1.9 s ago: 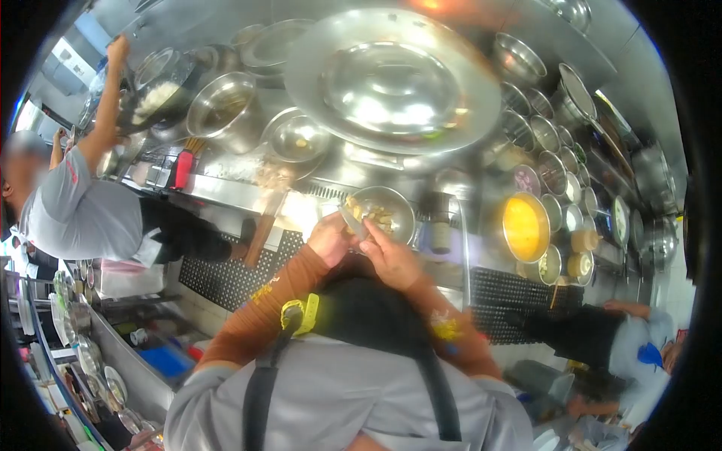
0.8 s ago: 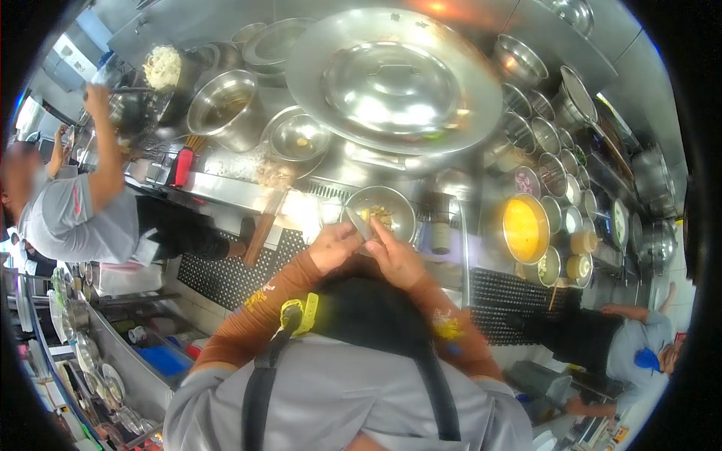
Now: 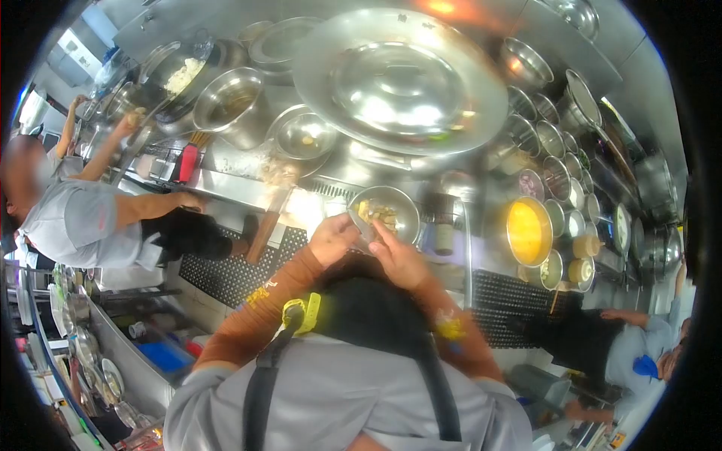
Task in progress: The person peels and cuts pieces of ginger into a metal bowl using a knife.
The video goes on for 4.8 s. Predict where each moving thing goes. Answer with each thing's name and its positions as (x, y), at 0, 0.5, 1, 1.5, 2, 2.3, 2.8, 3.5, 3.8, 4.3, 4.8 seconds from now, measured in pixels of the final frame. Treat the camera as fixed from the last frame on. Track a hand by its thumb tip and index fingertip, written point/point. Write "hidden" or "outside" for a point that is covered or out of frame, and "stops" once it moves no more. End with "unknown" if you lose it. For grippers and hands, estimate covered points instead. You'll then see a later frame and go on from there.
small knife: (362, 225) (366, 225) (364, 229) (365, 225) (369, 225) (369, 226) (367, 224) (366, 225) (370, 225) (379, 221) (365, 226)
piece of ginger: (363, 211) (369, 217) (368, 221) (370, 220) (373, 220) (373, 219) (373, 220) (374, 230) (374, 234) (375, 241) (366, 216)
left hand: (361, 228)/(369, 223) (363, 237)/(367, 231) (364, 235)/(368, 229) (365, 238)/(367, 233) (368, 237)/(367, 234) (370, 238)/(366, 235) (367, 237)/(366, 237) (366, 238)/(364, 243) (368, 238)/(367, 244) (371, 244)/(373, 248) (363, 228)/(367, 233)
right hand: (374, 246)/(378, 219) (377, 247)/(379, 220) (377, 250)/(379, 223) (378, 248)/(380, 222) (381, 246)/(380, 225) (379, 245)/(380, 222) (379, 244)/(382, 217) (377, 245)/(379, 218) (379, 243)/(383, 215) (383, 233)/(387, 214) (375, 245)/(377, 222)

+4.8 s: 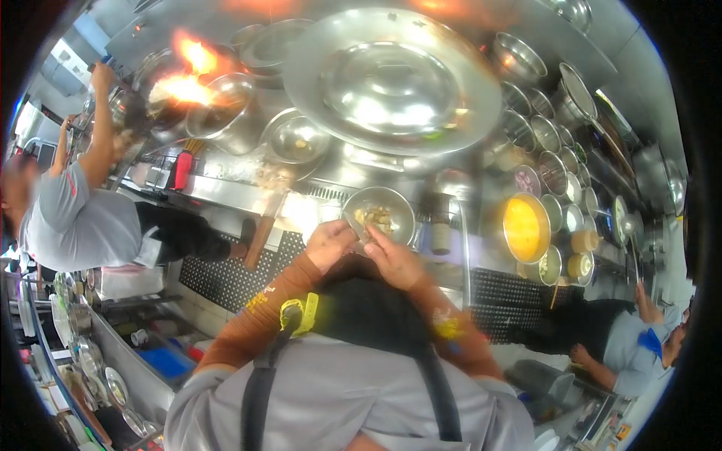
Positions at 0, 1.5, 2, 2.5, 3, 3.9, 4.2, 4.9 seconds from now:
small knife: (359, 229) (364, 223) (351, 228) (355, 227) (371, 217) (356, 224) (353, 222) (362, 226)
left hand: (357, 231)/(362, 236) (347, 228)/(359, 225) (350, 224)/(359, 220) (352, 236)/(362, 230) (349, 237)/(357, 227) (346, 214)/(350, 201) (344, 214)/(353, 208) (351, 222)/(362, 215)
right hand: (370, 248)/(371, 225) (375, 238)/(374, 220) (362, 250)/(365, 226) (365, 247)/(368, 221) (380, 231)/(379, 215) (369, 246)/(368, 221) stops

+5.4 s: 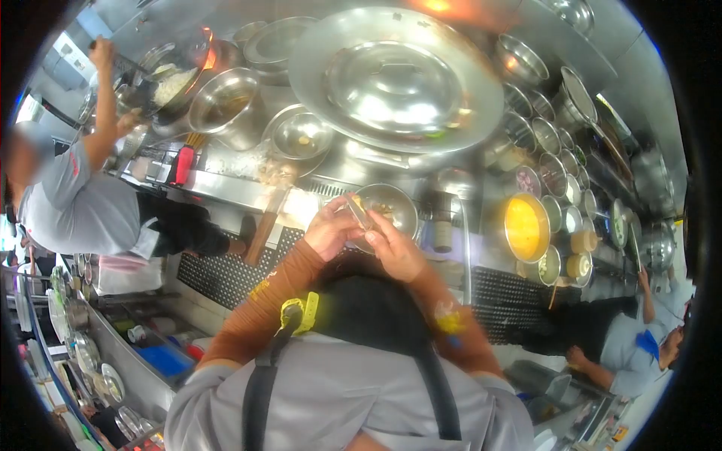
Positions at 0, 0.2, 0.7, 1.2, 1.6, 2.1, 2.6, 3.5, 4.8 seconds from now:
small knife: (360, 214) (358, 215) (357, 220) (369, 218) (358, 222) (365, 214) (362, 214) (370, 219) (384, 205)
piece of ginger: (358, 204) (356, 206) (356, 209) (360, 218) (357, 209) (370, 235) (363, 209) (369, 236) (369, 225)
left hand: (357, 216)/(357, 196) (355, 218)/(355, 197) (353, 220)/(354, 197) (358, 225)/(357, 199) (354, 220)/(354, 195) (367, 241)/(370, 214) (361, 221)/(362, 199) (369, 239)/(372, 218) (368, 233)/(376, 215)
right hand: (372, 234)/(372, 214) (370, 237)/(371, 216) (369, 242)/(370, 221) (375, 233)/(376, 215) (370, 245)/(373, 222) (377, 227)/(376, 209) (374, 234)/(375, 213) (376, 233)/(378, 211) (391, 214)/(384, 209)

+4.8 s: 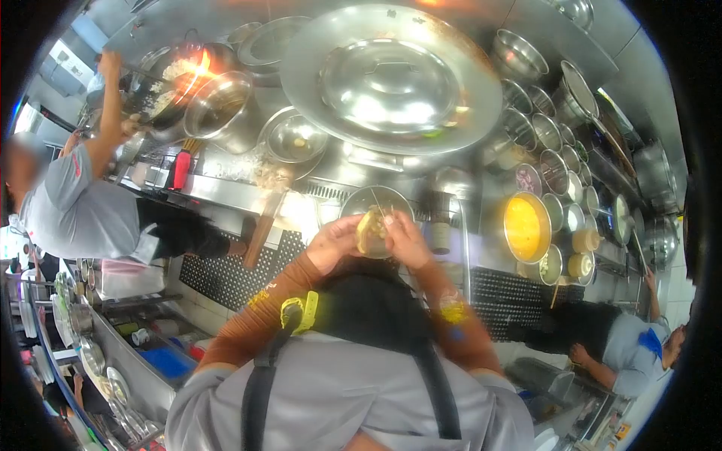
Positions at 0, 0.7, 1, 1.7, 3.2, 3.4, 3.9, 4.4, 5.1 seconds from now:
small knife: (379, 209) (362, 223) (359, 225) (356, 229) (362, 229) (357, 225) (367, 216) (355, 220) (342, 223)
piece of ginger: (363, 230) (358, 233) (359, 238) (358, 244) (367, 252) (366, 253) (354, 234) (357, 241) (352, 229)
left hand: (362, 238)/(370, 219) (352, 223)/(363, 214) (354, 229)/(363, 222) (351, 236)/(359, 232) (362, 242)/(368, 238) (361, 243)/(368, 238) (345, 235)/(354, 226) (354, 239)/(361, 230) (345, 235)/(354, 225)
right hand: (386, 217)/(380, 212) (371, 241)/(376, 215) (370, 243)/(376, 215) (371, 245)/(371, 218) (374, 244)/(376, 221) (371, 242)/(373, 222) (374, 230)/(376, 211) (368, 238)/(371, 213) (360, 244)/(362, 215)

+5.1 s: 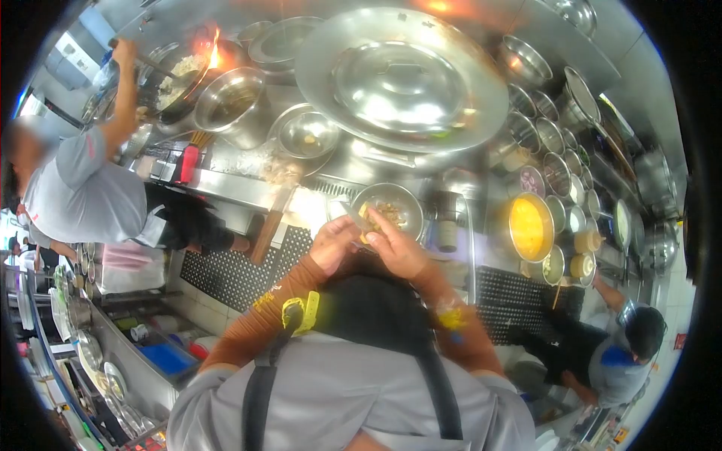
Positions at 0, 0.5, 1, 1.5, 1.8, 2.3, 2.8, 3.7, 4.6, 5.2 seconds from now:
small knife: (355, 216) (354, 225) (376, 207) (368, 216) (369, 211) (352, 226) (350, 226) (353, 223) stops
piece of ginger: (363, 223) (363, 219) (363, 232) (345, 216) (352, 224) (349, 211) (349, 210) (354, 218) (354, 229) (353, 229)
left hand: (357, 228)/(365, 219) (360, 230)/(366, 224) (359, 237)/(366, 229) (355, 223)/(360, 210) (345, 212)/(359, 206) (343, 197)/(353, 189) (343, 197)/(355, 188) (350, 204)/(362, 199) (353, 212)/(364, 205) (354, 209)/(364, 206)
right hand: (373, 237)/(374, 209) (371, 243)/(374, 211) (386, 227)/(385, 210) (380, 231)/(376, 211) (381, 228)/(378, 206) (366, 242)/(364, 217) (366, 247)/(361, 228) (370, 243)/(364, 219) (372, 242)/(372, 211) (371, 238)/(368, 214)

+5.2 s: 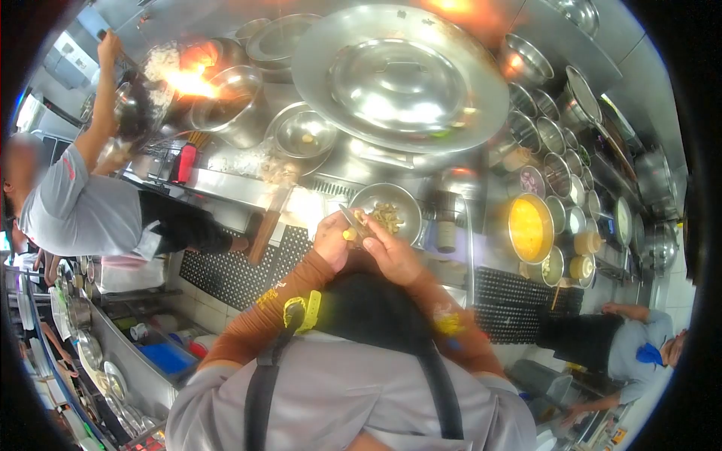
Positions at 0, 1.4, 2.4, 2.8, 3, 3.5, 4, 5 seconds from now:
small knife: (354, 222) (360, 219) (361, 220) (358, 224) (358, 223) (363, 220) (369, 221) (382, 221)
piece of ginger: (351, 231) (357, 235) (359, 226) (356, 220) (357, 225) (365, 246) (355, 232) (339, 207)
left hand: (351, 211)/(362, 208) (360, 221)/(369, 221) (357, 218)/(361, 205) (353, 215)/(353, 201) (355, 218)/(357, 207) (366, 232)/(372, 224) (357, 221)/(365, 223) (333, 195)/(333, 190)
right hand: (368, 241)/(366, 216) (375, 237)/(373, 217) (373, 241)/(374, 219) (372, 245)/(371, 221) (371, 244)/(371, 219) (375, 237)/(374, 215) (378, 234)/(380, 210) (390, 219)/(380, 214)

